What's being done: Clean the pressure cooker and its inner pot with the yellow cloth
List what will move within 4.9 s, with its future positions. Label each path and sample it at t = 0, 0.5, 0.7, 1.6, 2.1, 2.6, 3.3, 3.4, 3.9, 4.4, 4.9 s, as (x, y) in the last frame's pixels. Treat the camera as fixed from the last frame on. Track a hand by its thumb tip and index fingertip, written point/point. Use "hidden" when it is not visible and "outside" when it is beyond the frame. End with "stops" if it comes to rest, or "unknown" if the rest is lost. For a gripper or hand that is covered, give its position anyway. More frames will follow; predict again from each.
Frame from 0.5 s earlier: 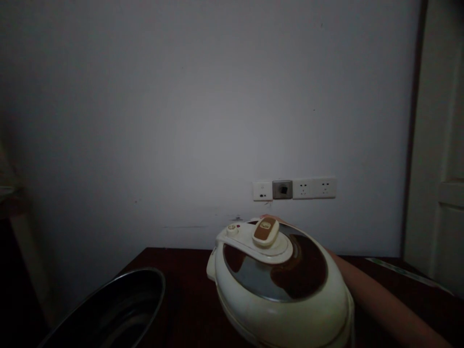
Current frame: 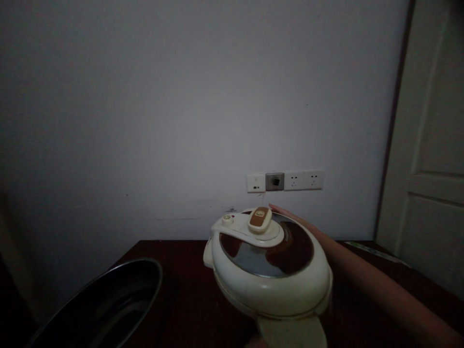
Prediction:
yellow and black cloth: outside outside outside (375, 300) (281, 214) (281, 224) (283, 243) (297, 221) (281, 220) (281, 219) (278, 231)

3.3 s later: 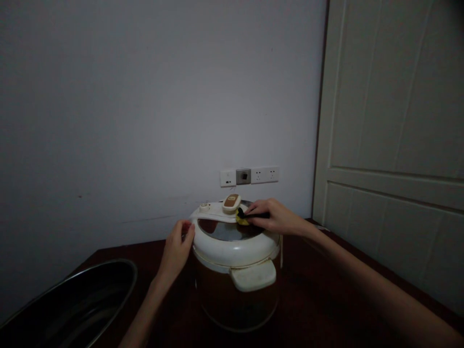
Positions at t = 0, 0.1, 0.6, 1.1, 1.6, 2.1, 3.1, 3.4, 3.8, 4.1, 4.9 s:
yellow and black cloth: (249, 217) (259, 200) (248, 203) (249, 202) (247, 211) (249, 174) (231, 189) (232, 187) (226, 196) (213, 186) (224, 217)
left hand: (193, 227)/(193, 228) (193, 226)/(192, 224) (229, 210)/(230, 196) (229, 212)/(229, 196) (229, 213)/(230, 197) (222, 195)/(222, 186) (227, 192)/(231, 189) (227, 192)/(236, 190) (218, 200)/(225, 193) (204, 194)/(210, 187) (232, 238)/(230, 245)
right hand: (250, 217)/(243, 219) (254, 202)/(248, 199) (240, 200)/(237, 198) (245, 203)/(239, 201) (242, 208)/(236, 206) (242, 169)/(242, 168) (269, 226)/(271, 209) (269, 227)/(270, 209) (269, 227)/(266, 210) (270, 228)/(265, 211) (269, 227)/(265, 214)

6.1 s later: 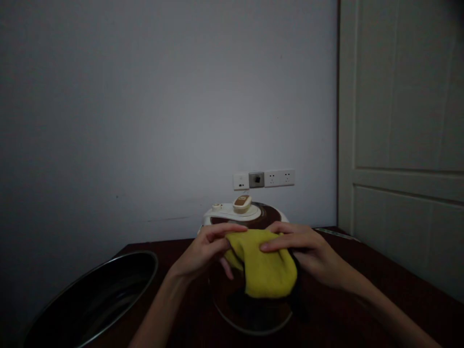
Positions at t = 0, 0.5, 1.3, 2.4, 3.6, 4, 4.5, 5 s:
yellow and black cloth: (264, 263) (258, 249) (260, 208) (223, 206) (232, 260) (298, 234) (277, 270) (256, 275)
left hand: (235, 242)/(245, 230) (246, 252)/(246, 234) (212, 219)/(216, 213) (203, 221)/(207, 212) (196, 228)/(206, 212) (197, 227)/(205, 212) (200, 228)/(206, 211) (201, 231)/(207, 212)
right hand: (279, 247)/(262, 249) (259, 257)/(258, 222) (263, 215)/(255, 212) (217, 219)/(214, 217) (241, 284)/(218, 272) (296, 244)/(292, 222) (285, 296)/(267, 269) (272, 295)/(242, 277)

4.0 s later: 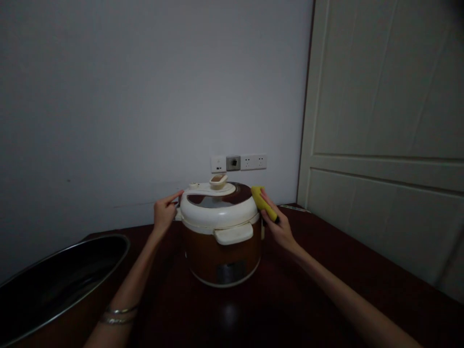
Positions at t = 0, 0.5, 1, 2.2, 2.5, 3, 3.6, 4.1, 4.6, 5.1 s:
yellow and black cloth: (264, 203) (245, 230) (227, 235) (257, 251) (245, 256) (270, 205) (270, 253) (260, 245) (230, 254) (197, 240)
left hand: (172, 206)/(181, 192) (176, 208)/(182, 192) (176, 210)/(183, 192) (180, 212)/(192, 204) (217, 239)/(233, 231) (232, 242)/(239, 236) (232, 243)/(241, 237) (234, 244)/(242, 239) (221, 242)/(232, 230) (166, 210)/(170, 208)
right hand: (262, 211)/(260, 194) (251, 249)/(237, 229) (240, 249)/(215, 237) (265, 266)/(246, 261) (261, 275)/(245, 263) (266, 203)/(263, 198) (265, 257)/(262, 240) (259, 265)/(262, 238) (241, 272)/(223, 270) (203, 269)/(189, 261)

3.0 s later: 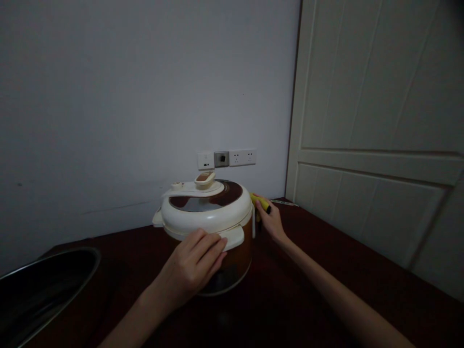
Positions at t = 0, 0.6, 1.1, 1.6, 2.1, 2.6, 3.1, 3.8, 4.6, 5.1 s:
yellow and black cloth: (261, 204) (261, 254) (252, 249) (219, 263) (181, 251) (181, 286) (168, 267) (193, 286) (237, 268) (257, 253)
left hand: (221, 251)/(229, 244) (221, 252)/(231, 245) (223, 254)/(232, 248) (207, 254)/(220, 239) (143, 217)/(149, 213) (156, 218)/(159, 229) (156, 218)/(156, 231) stops
right hand: (256, 202)/(254, 197) (257, 259)/(253, 241) (251, 271)/(253, 242) (232, 282)/(212, 282) (188, 285)/(171, 277) (183, 314)/(171, 305) (168, 296)/(160, 283) (202, 313)/(187, 308) (248, 283)/(232, 278) (261, 264)/(255, 255)

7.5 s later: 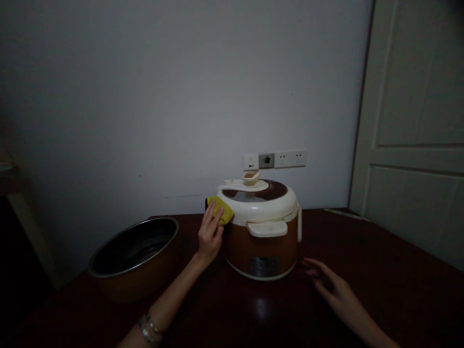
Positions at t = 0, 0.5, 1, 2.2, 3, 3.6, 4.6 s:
yellow and black cloth: (220, 210) (238, 253) (269, 262) (226, 256) hidden hidden hidden
white and brown pressure cooker lid: (256, 196) (256, 196) (256, 196) (256, 196) (256, 196) (254, 195) (252, 167)
left hand: (221, 225)/(225, 209) (234, 274)/(245, 263) (268, 293)/(281, 282) (220, 275)/(232, 276) (236, 284)/(247, 287) (258, 185)/(263, 176) (257, 154)/(262, 156)
right hand: (314, 279)/(304, 262) (314, 281)/(305, 266) (317, 278)/(309, 265) (330, 274)/(321, 269) (271, 172)/(262, 165) (317, 204)/(303, 197) (291, 170)/(283, 155)

